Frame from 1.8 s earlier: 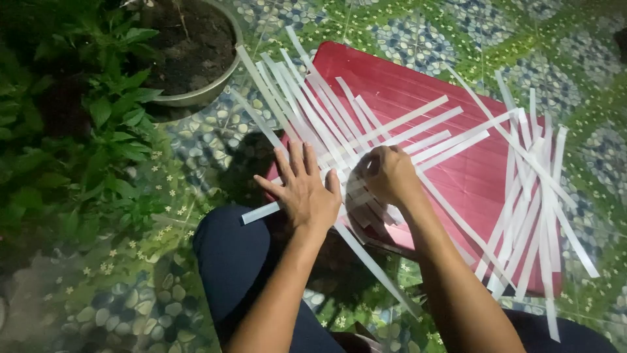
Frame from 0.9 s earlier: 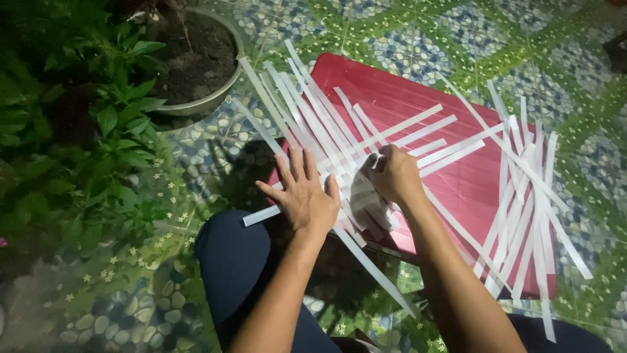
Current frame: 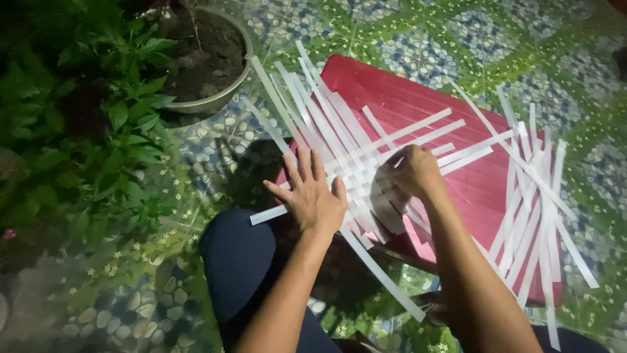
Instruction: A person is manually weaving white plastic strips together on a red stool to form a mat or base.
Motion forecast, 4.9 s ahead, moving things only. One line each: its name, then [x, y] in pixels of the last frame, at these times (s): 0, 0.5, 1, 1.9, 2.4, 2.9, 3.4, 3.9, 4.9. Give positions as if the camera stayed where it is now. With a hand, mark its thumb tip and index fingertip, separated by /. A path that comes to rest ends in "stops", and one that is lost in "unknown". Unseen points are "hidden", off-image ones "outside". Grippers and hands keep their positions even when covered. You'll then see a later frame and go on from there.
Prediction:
left hand: [338, 178]/[315, 151] [337, 178]/[314, 152] [337, 179]/[315, 151] [338, 178]/[317, 163] [340, 176]/[318, 165] [341, 175]/[323, 171] [332, 178]/[327, 175] [279, 175]/[267, 154] [321, 212]/[295, 184]
right hand: [389, 174]/[389, 167] [372, 179]/[391, 153] [377, 176]/[365, 148] [377, 178]/[369, 154] [377, 177]/[367, 154] [378, 180]/[369, 155] [376, 180]/[368, 155] [357, 202]/[354, 176] [393, 278]/[404, 253]

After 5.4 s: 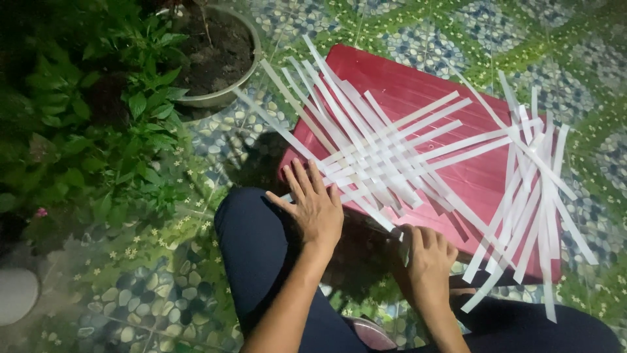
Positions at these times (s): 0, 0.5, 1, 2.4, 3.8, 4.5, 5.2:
woven mat of white plastic strips: [374, 165] [373, 164] [374, 160] [379, 162] [377, 158] [378, 156] [387, 160]
left hand: [335, 186]/[310, 160] [335, 186]/[312, 161] [334, 186]/[313, 160] [339, 170]/[316, 148] [331, 178]/[318, 151] [341, 178]/[330, 145] [337, 186]/[338, 153]
right hand: [409, 255]/[409, 227] [370, 234]/[369, 241] [367, 233]/[366, 245] [369, 220]/[383, 217] [336, 179]/[355, 160] [340, 179]/[346, 157] [469, 165]/[477, 151]

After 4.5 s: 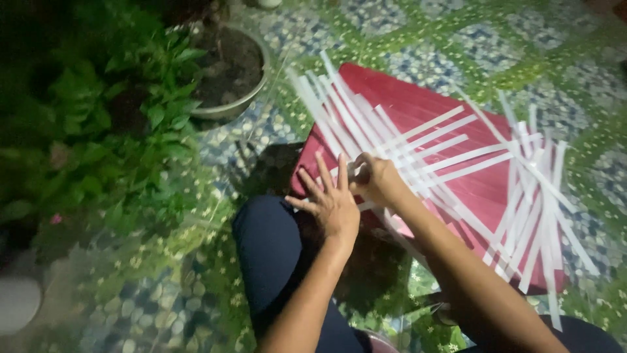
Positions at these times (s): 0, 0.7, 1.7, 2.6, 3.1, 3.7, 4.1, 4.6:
woven mat of white plastic strips: [387, 169] [389, 173] [381, 172] stops
left hand: [351, 189]/[341, 157] [347, 197]/[348, 165] [337, 211]/[348, 167] [360, 185]/[341, 163] [374, 199]/[339, 166] [353, 192]/[332, 166] [342, 186]/[331, 164] [342, 186]/[332, 164]
right hand: [349, 190]/[355, 169] [473, 178]/[480, 165] [438, 184]/[409, 127] [434, 183]/[410, 138] [440, 186]/[413, 139] [442, 180]/[421, 133] [357, 218]/[358, 185] [359, 210]/[354, 194]

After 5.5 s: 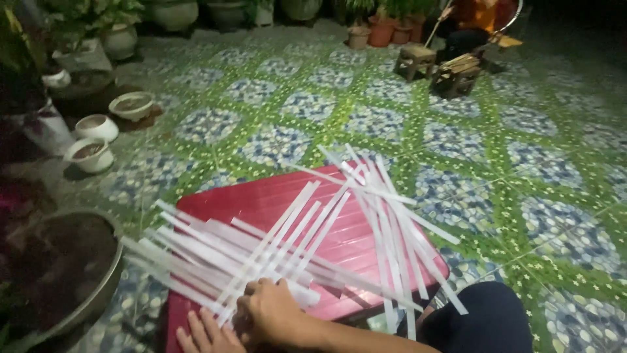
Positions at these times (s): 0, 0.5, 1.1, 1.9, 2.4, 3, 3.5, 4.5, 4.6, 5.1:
woven mat of white plastic strips: [265, 275] [263, 264] [262, 253] [264, 271] stops
pile of loose white plastic strips: [389, 226] [389, 226] [389, 226] [381, 212] [387, 212] [388, 218] [387, 220] [385, 212] stops
left hand: [225, 326]/[204, 311] [226, 323]/[204, 303] [219, 310]/[196, 293] [207, 328]/[179, 315] outside outside outside [322, 282]/[308, 253] [333, 290]/[319, 253] [328, 297]/[316, 279]
right hand: [238, 330]/[246, 315] [234, 324]/[246, 300] [239, 303]/[242, 284] [350, 199]/[359, 181] [368, 198]/[374, 188] [379, 214]/[388, 215] [386, 218]/[386, 225] [302, 256]/[286, 245] [308, 250]/[287, 244] [299, 250]/[283, 249]

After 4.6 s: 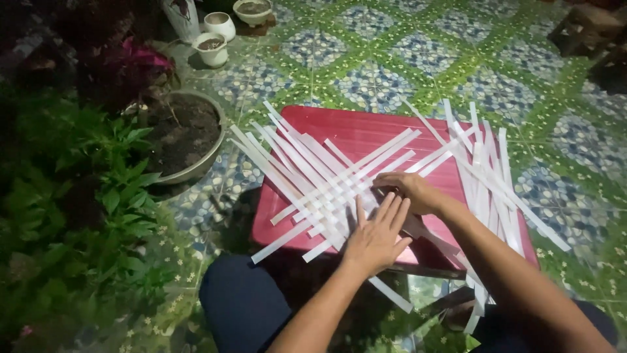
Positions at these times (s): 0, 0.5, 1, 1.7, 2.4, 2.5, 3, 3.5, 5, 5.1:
left hand: [410, 240]/[409, 202] [401, 244]/[391, 226] [397, 245]/[382, 246] [382, 252]/[371, 260] [384, 258]/[365, 268] [379, 257]/[362, 268] [385, 248]/[373, 262] [382, 259]/[367, 267] [380, 257]/[369, 269] [382, 254]/[371, 266]
right hand: [392, 197]/[373, 185] [387, 193]/[371, 187] [370, 196]/[361, 194] [332, 222]/[329, 219] [345, 205]/[340, 203] [343, 207]/[337, 203] [341, 212]/[325, 200] [345, 215]/[330, 205] [336, 215]/[323, 196] [336, 216]/[325, 196]

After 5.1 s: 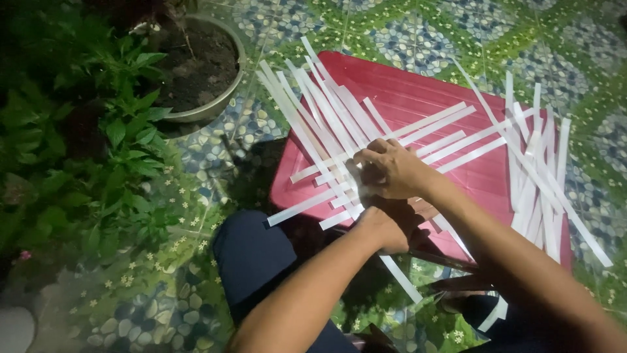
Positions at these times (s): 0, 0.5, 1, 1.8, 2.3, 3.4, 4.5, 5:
left hand: [409, 236]/[394, 246] [406, 239]/[395, 246] [411, 242]/[391, 245] [408, 232]/[421, 223] [418, 232]/[417, 228] [426, 248]/[406, 239] [427, 232]/[432, 216] [434, 235]/[427, 220]
right hand: [367, 188]/[359, 163] [371, 189]/[363, 162] [373, 191]/[359, 163] [357, 183]/[347, 152] [358, 184]/[348, 161] [358, 185]/[335, 168] [338, 191]/[343, 174] [360, 186]/[340, 174]

